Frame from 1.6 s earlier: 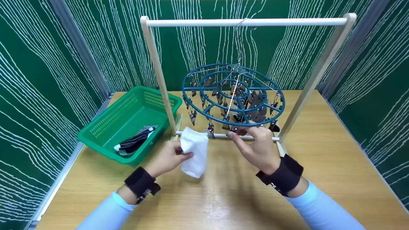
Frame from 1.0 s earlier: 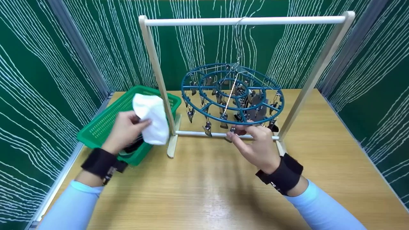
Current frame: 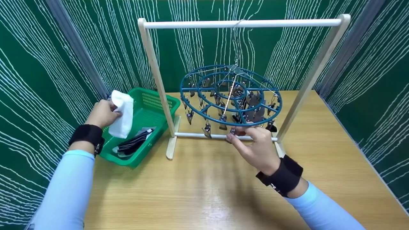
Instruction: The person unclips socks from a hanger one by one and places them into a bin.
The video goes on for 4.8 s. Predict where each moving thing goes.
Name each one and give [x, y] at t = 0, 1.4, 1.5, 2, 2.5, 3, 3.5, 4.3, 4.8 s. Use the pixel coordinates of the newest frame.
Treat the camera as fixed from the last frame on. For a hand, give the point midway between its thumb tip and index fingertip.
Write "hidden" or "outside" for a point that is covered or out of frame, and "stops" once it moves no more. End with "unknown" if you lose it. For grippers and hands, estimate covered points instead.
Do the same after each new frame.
white sock: [123, 114] [145, 131] [146, 130] [128, 138] stops
left hand: [129, 111] [151, 139] [151, 136] [155, 97] [179, 86] [220, 114] [225, 116] [214, 111] [207, 108]
right hand: [238, 133] [237, 132] [237, 132] [239, 133] [238, 132] [238, 132] [238, 132] [238, 135] [261, 123]

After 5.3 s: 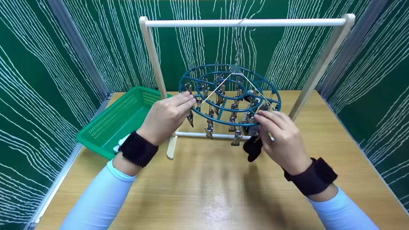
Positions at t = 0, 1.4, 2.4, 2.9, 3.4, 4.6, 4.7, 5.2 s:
left hand: [202, 102] [231, 120] [219, 114] [217, 113] [217, 112] [222, 140] [223, 145] [232, 152]
right hand: [265, 119] [245, 121] [246, 126] [244, 135] [239, 135] [237, 131] stops

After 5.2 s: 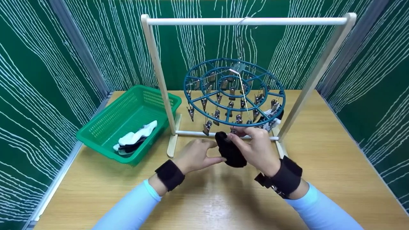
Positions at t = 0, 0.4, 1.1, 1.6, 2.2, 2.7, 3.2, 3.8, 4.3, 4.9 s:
plain black sock: [231, 151] [232, 151] [230, 153] [223, 155] [202, 149] [180, 137] [151, 118] [139, 121] [143, 130] [139, 135]
left hand: [232, 151] [241, 150] [240, 149] [232, 153] [206, 150] [184, 138] [152, 120] [140, 119] [145, 129] [146, 125]

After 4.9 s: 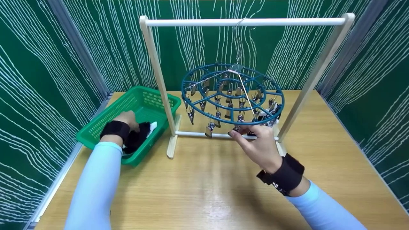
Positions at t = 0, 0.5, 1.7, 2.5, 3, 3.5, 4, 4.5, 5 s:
left hand: [146, 126] [146, 99] [219, 110] [226, 114] [222, 113] [219, 112] [212, 111] [206, 105] [215, 111]
right hand: [240, 132] [241, 132] [239, 131] [237, 132] [245, 134] [276, 113] [268, 118] [260, 123] [249, 126]

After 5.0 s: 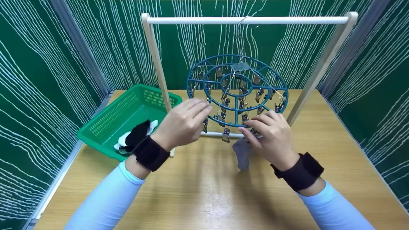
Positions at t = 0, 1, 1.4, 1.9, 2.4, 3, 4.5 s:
grey sock: [242, 154] [242, 154] [242, 154] [242, 154] [242, 154] [242, 154] [230, 147]
left hand: [216, 110] [230, 117] [225, 113] [224, 113] [222, 113] [222, 121] [238, 148]
right hand: [250, 125] [253, 122] [256, 129] [247, 131] [243, 129] stops

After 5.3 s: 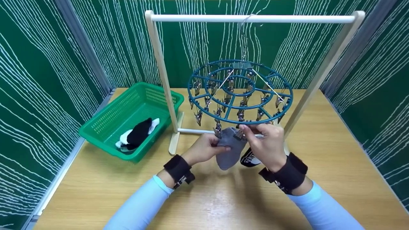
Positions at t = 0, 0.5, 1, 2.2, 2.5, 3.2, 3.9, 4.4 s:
grey sock: [229, 149] [216, 156] [204, 146] [140, 105] [132, 109] [146, 127] stops
left hand: [236, 148] [223, 147] [209, 138] [145, 96] [140, 98] [149, 123] [157, 115] [168, 95]

